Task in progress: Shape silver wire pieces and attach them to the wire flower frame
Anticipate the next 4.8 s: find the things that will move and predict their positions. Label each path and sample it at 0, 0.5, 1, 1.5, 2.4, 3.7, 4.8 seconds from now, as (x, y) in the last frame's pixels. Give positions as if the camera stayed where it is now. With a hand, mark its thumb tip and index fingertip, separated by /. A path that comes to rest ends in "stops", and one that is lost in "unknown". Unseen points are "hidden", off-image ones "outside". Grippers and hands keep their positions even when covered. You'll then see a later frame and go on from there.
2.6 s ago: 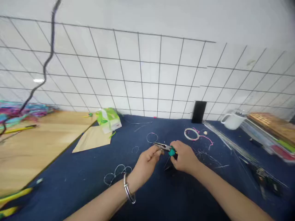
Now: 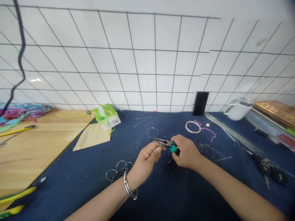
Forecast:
teal-handled needle-nose pliers: (172, 147) (173, 147) (172, 147) (171, 145) (166, 152) (152, 176) (173, 147)
bunch of curved silver wire pieces: (162, 147) (162, 146) (162, 145) (160, 142) (131, 132) (98, 142) (161, 159)
left hand: (162, 147)/(165, 149) (162, 148)/(165, 151) (161, 147)/(164, 152) (160, 144)/(163, 149) (133, 134)/(138, 136) (103, 145)/(110, 146) (163, 161)/(165, 174)
right hand: (175, 152)/(171, 144) (176, 153)/(169, 146) (172, 160)/(170, 158) (169, 155)/(167, 150) (157, 169)/(162, 147) (156, 180)/(148, 167) (166, 163)/(166, 149)

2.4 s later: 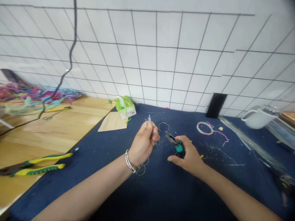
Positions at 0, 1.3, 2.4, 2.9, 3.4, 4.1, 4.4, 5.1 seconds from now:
teal-handled needle-nose pliers: (178, 145) (163, 165) (187, 142) (186, 147) (185, 147) (182, 143) (177, 147) (173, 150)
bunch of curved silver wire pieces: (150, 122) (121, 128) (175, 149) (181, 159) (184, 156) (146, 124) (122, 125) (120, 130)
left hand: (152, 124)/(155, 127) (124, 131)/(129, 132) (177, 152)/(178, 163) (184, 162)/(186, 171) (183, 164)/(191, 170) (150, 126)/(154, 127) (125, 128)/(131, 127) (122, 133)/(126, 134)
right hand: (169, 158)/(174, 140) (165, 169)/(160, 156) (180, 154)/(179, 142) (181, 162)/(177, 151) (180, 162)/(176, 152) (175, 151)/(174, 144) (171, 156)/(169, 147) (167, 159)/(166, 148)

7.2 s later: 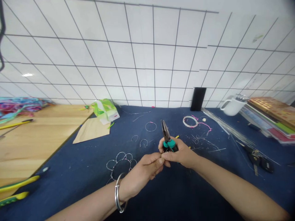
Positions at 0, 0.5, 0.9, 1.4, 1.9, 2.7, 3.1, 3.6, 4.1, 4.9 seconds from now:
teal-handled needle-nose pliers: (169, 142) (170, 140) (168, 139) (166, 140) (165, 142) (165, 143) (165, 146) stops
bunch of curved silver wire pieces: (162, 156) (161, 152) (152, 140) (151, 139) (150, 138) (152, 143) stops
left hand: (164, 157)/(169, 168) (161, 154)/(163, 164) (152, 143)/(156, 147) (151, 141)/(155, 140) (151, 141)/(156, 138) (153, 143)/(155, 151) (154, 146)/(158, 146) (154, 145)/(157, 148) (155, 146)/(154, 155) (154, 145)/(155, 153)
right hand: (163, 157)/(162, 149) (164, 148)/(163, 147) (167, 146)/(165, 136) (166, 146)/(163, 137) (166, 151)/(162, 141) (167, 149)/(162, 137) (164, 158)/(161, 152) (164, 159)/(160, 151) (163, 157)/(162, 153) (163, 153)/(160, 150)

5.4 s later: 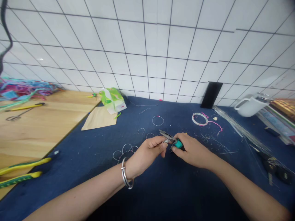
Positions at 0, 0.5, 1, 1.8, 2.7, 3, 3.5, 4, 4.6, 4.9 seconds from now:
teal-handled needle-nose pliers: (177, 143) (177, 142) (178, 146) (175, 144) (174, 144) (175, 147) (175, 148) (177, 148) (176, 148) (171, 148)
bunch of curved silver wire pieces: (166, 141) (167, 141) (167, 145) (164, 145) (162, 144) (163, 146) (163, 147) (167, 150) (166, 148) (164, 147)
left hand: (167, 144)/(166, 153) (168, 142)/(167, 154) (167, 146)/(166, 157) (166, 145)/(169, 152) (166, 144)/(164, 153) (167, 147)/(165, 157) (168, 147)/(165, 157) (170, 150)/(172, 155) (167, 148)/(168, 159) (163, 149)/(159, 161)
right hand: (174, 147)/(175, 144) (173, 145)/(172, 138) (180, 148)/(177, 141) (178, 146)/(177, 141) (178, 150)/(176, 144) (180, 152)/(175, 144) (179, 152)/(176, 146) (179, 147)/(177, 142) (179, 151)/(176, 145) (175, 157)/(171, 152)

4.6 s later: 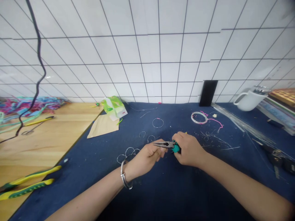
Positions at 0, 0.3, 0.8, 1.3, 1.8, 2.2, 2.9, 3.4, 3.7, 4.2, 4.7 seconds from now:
teal-handled needle-nose pliers: (174, 147) (169, 147) (171, 146) (171, 144) (171, 147) (175, 141) (177, 144) (180, 140) (180, 138) (173, 145) (172, 148)
bunch of curved silver wire pieces: (164, 147) (161, 146) (162, 143) (160, 139) (161, 141) (162, 144) (165, 149) (166, 147) (164, 144) (161, 139) (162, 144)
left hand: (164, 147)/(166, 158) (160, 148)/(157, 159) (162, 143)/(164, 150) (160, 141)/(160, 144) (162, 143)/(159, 144) (164, 146)/(160, 147) (168, 152)/(165, 154) (166, 148)/(165, 154) (163, 145)/(163, 152) (158, 141)/(160, 146) (162, 145)/(163, 151)
right hand: (178, 150)/(174, 145) (173, 155)/(170, 151) (173, 154)/(169, 150) (172, 157)/(166, 149) (171, 159)/(164, 150) (170, 150)/(168, 144) (171, 149)/(173, 151) (173, 144)/(174, 148) (174, 145)/(174, 146) (172, 157)/(168, 148) (171, 160)/(166, 152)

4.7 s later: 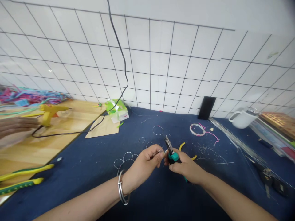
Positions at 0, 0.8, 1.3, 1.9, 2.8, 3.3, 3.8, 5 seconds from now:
teal-handled needle-nose pliers: (173, 156) (173, 154) (174, 154) (171, 157) (172, 161) (174, 160) (175, 161) (175, 163)
bunch of curved silver wire pieces: (164, 152) (163, 151) (165, 151) (164, 152) (164, 155) (163, 156) (165, 157) (165, 158)
left hand: (164, 153)/(165, 159) (163, 152)/(163, 160) (164, 152)/(163, 158) (163, 153)/(159, 159) (165, 157)/(164, 164) (164, 156)/(163, 164) (165, 159)/(164, 166) (167, 159)/(163, 166)
right hand: (171, 168)/(167, 159) (168, 161)/(169, 160) (173, 157)/(173, 156) (166, 165)/(169, 164) (167, 169)/(169, 163) (168, 167)/(169, 167) (171, 170)/(169, 166) (172, 170)/(175, 167)

